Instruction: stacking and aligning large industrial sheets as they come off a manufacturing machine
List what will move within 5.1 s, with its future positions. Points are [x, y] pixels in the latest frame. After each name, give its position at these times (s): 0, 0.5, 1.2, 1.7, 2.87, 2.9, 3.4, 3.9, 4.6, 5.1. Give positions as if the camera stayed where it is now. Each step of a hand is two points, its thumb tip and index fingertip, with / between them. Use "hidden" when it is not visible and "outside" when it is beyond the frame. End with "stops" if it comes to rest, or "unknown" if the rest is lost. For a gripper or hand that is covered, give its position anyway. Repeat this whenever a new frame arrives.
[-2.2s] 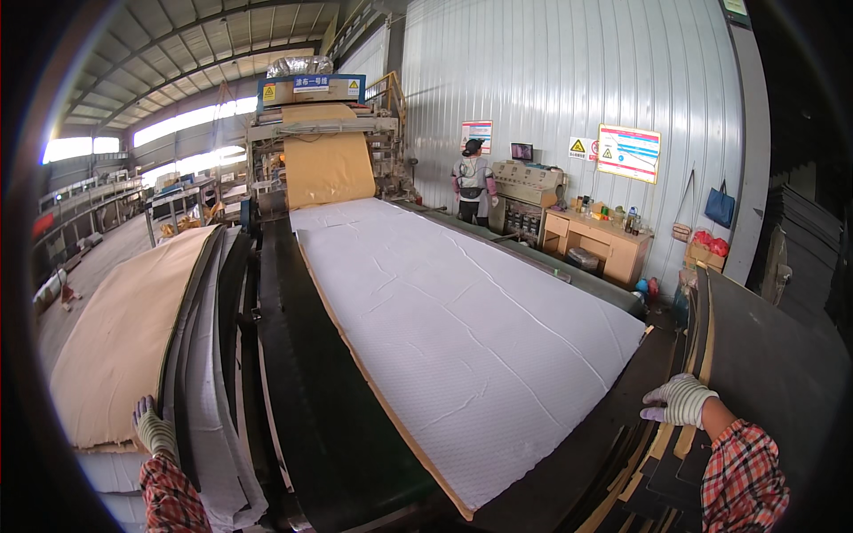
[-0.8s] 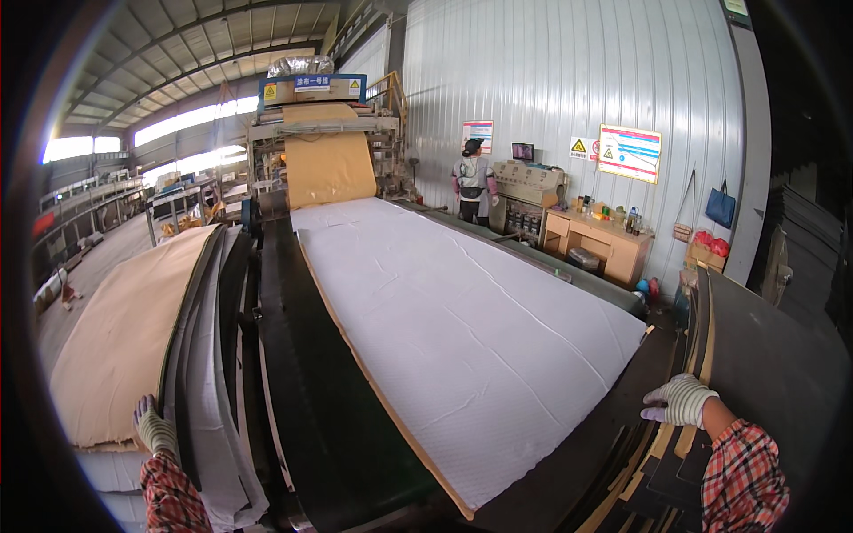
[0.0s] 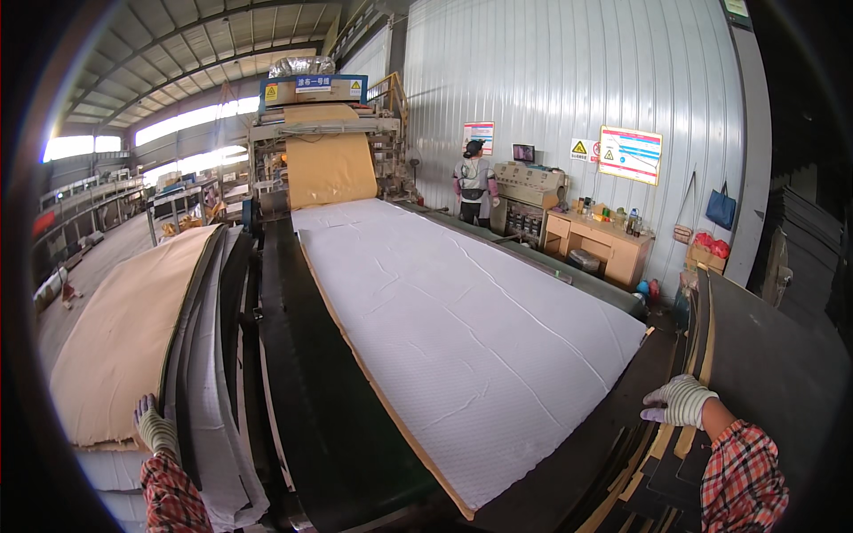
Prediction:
right hand: [643, 416]/[650, 401] [643, 416]/[652, 403] [648, 417]/[653, 411] [643, 419]/[649, 406] [651, 421]/[652, 409] [651, 422]/[653, 409] [644, 423]/[655, 410] stops

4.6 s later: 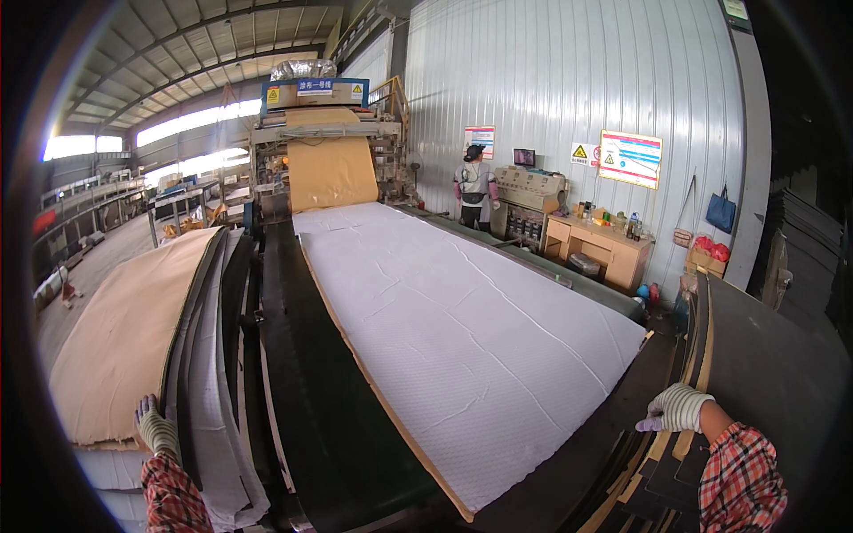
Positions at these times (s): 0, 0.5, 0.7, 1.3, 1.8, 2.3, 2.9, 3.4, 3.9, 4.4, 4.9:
right hand: [640, 430]/[657, 419] [640, 429]/[656, 419] [642, 433]/[657, 420] [642, 434]/[654, 416] [637, 414]/[659, 410] [674, 385]/[684, 359] [704, 369]/[720, 353] stops

